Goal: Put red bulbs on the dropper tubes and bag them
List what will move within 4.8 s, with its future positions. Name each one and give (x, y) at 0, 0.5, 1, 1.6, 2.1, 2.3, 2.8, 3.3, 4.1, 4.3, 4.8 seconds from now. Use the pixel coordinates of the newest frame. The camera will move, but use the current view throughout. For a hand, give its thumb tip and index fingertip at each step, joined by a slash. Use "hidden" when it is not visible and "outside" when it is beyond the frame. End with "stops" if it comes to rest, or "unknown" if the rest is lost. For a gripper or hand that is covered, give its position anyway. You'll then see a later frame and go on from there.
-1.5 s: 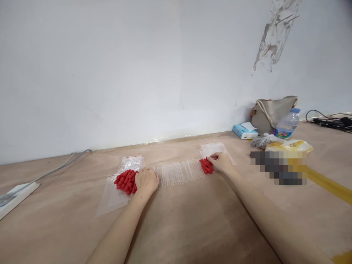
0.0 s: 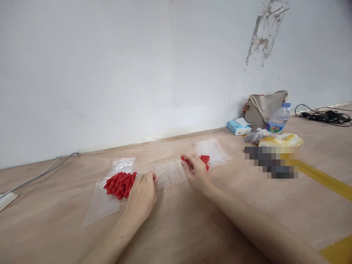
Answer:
red rubber bulb: (185, 160) (175, 184) (175, 187) (174, 189) (173, 192) (174, 191) (175, 191) (176, 189) (175, 190) (175, 190) (179, 177)
clear dropper tube: (155, 178) (162, 189) (163, 190) (164, 191) (164, 193) (164, 192) (166, 193) (166, 194) (166, 193) (166, 193) (167, 187)
left hand: (153, 180)/(154, 183) (160, 192)/(164, 189) (161, 192)/(164, 190) (161, 194)/(167, 189) (159, 197)/(169, 191) (160, 197)/(170, 190) (164, 198)/(169, 192) (163, 198)/(167, 193) (164, 196)/(168, 193) (164, 197)/(168, 194) (164, 194)/(165, 182)
right hand: (185, 162)/(182, 156) (175, 187)/(170, 184) (175, 189)/(171, 189) (174, 191)/(169, 189) (174, 195)/(170, 194) (175, 194)/(172, 194) (175, 193)/(170, 191) (175, 192)/(174, 193) (176, 194)/(173, 192) (175, 193)/(172, 193) (179, 177)/(177, 170)

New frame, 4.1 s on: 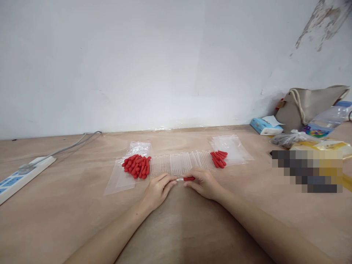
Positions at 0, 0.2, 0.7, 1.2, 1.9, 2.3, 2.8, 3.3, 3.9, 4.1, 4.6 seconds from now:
red rubber bulb: (189, 178) (189, 179) (196, 166) (203, 149) (202, 152) stops
clear dropper tube: (177, 180) (177, 180) (180, 174) (206, 160) stops
red rubber bulb: hidden hidden hidden hidden (221, 153) (221, 153) (217, 150) (197, 161) (187, 176) (187, 178) (187, 181)
clear dropper tube: hidden hidden hidden hidden hidden (169, 159) (168, 155) (171, 171) (173, 176) (175, 177) (176, 180)
left hand: (175, 182)/(178, 180) (175, 183)/(178, 181) (175, 181)/(177, 170) (173, 180)/(175, 177) (173, 163)/(167, 162) (173, 160)/(168, 164) (167, 157)/(165, 162) (169, 175)/(171, 173) (171, 178)/(174, 176) (171, 180)/(177, 177) (172, 181)/(179, 180)
right hand: (186, 183)/(183, 180) (186, 182)/(183, 181) (192, 167)/(191, 160) (200, 149)/(200, 150) (215, 154)/(218, 156) (218, 155)/(218, 158) (219, 152)/(219, 154) (197, 163)/(193, 160) (186, 179)/(182, 176) (185, 180)/(181, 177) (186, 182)/(182, 182)

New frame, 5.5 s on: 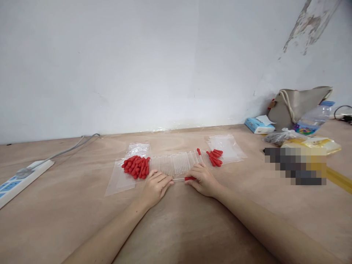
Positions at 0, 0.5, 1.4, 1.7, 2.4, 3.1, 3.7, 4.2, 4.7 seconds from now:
red rubber bulb: (189, 178) (188, 181) (206, 143) (203, 147) (200, 150) stops
clear dropper tube: (177, 180) (177, 181) (205, 157) (205, 159) stops
red rubber bulb: hidden hidden hidden hidden (213, 150) (214, 148) (215, 146) (214, 141) (193, 172)
clear dropper tube: hidden hidden hidden hidden hidden hidden (175, 160) (173, 160) (178, 177)
left hand: (173, 182)/(173, 181) (174, 183)/(175, 184) (175, 182)/(179, 178) (175, 182)/(179, 181) (175, 182)/(179, 181) (174, 157)/(169, 160) (175, 157)/(169, 159) (175, 160)/(174, 161) (172, 182)/(177, 178)
right hand: (186, 181)/(187, 180) (185, 183)/(185, 183) (204, 146)/(205, 142) (199, 148)/(201, 147) (206, 151)/(210, 153) (212, 146)/(211, 149) (211, 147)/(212, 147) (212, 141)/(210, 139) (191, 174)/(188, 172)

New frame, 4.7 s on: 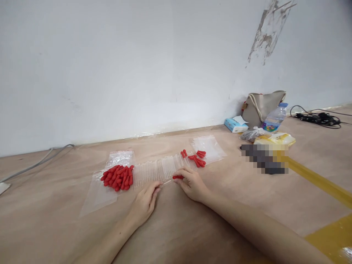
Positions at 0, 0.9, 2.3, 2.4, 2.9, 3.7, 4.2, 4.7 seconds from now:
red rubber bulb: (178, 177) (175, 186) (188, 144) (185, 148) (183, 151) stops
clear dropper tube: (164, 183) (164, 188) (187, 156) (188, 159) stops
left hand: (157, 190)/(163, 185) (159, 192)/(166, 189) (161, 192)/(163, 183) (161, 192)/(163, 183) (161, 190)/(162, 186) (156, 166)/(152, 167) (157, 163)/(152, 164) (157, 158)/(153, 159)
right hand: (176, 179)/(173, 178) (174, 188)/(172, 189) (187, 146)/(187, 144) (184, 150)/(185, 148) (194, 154)/(194, 155) (201, 152)/(199, 152) (203, 155)/(201, 155) (205, 152)/(202, 148)

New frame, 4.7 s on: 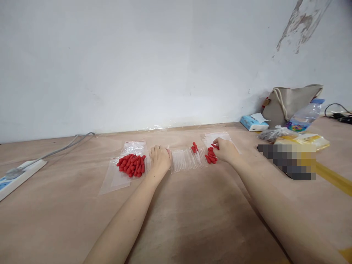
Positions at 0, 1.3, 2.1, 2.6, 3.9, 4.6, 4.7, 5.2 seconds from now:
red rubber bulb: (215, 145) (182, 174) (182, 178) (184, 177) (199, 140) (200, 149) stops
clear dropper tube: (168, 150) (171, 175) (172, 179) (172, 178) (194, 158) (204, 159) stops
left hand: (167, 150)/(163, 151) (162, 179)/(172, 175) (165, 182)/(176, 180) (168, 180)/(169, 179) (169, 178)/(172, 169) (170, 179)/(171, 179) (168, 177)/(168, 178) (167, 164)/(168, 164)
right hand: (217, 148)/(214, 144) (182, 176)/(178, 174) (182, 179)/(178, 179) (182, 180)/(181, 178) (196, 143)/(197, 138) (201, 144)/(202, 143) (204, 146)/(207, 149) (210, 155)/(212, 157)

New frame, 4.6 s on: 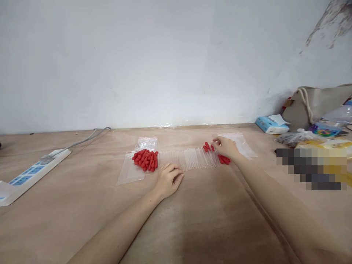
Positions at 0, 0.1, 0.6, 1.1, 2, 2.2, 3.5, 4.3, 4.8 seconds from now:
red rubber bulb: hidden hidden (224, 150) (224, 150) (194, 166) (196, 168) (194, 177) (192, 178) (220, 142)
clear dropper tube: hidden hidden hidden (186, 157) (181, 171) (181, 171) (184, 176) (183, 178) (207, 153)
left hand: (182, 175)/(183, 176) (180, 173)/(180, 174) (179, 161)/(180, 160) (186, 155)/(182, 157) (176, 173)/(179, 171) (175, 173)/(178, 171) (177, 177)/(185, 175) (180, 180)/(186, 178) (183, 180)/(186, 166)
right hand: (213, 143)/(214, 142) (217, 146)/(220, 148) (223, 155)/(224, 157) (225, 153)/(226, 156) (192, 168)/(188, 166) (195, 169)/(191, 168) (194, 179)/(190, 179) (191, 180)/(187, 179) (212, 141)/(214, 145)

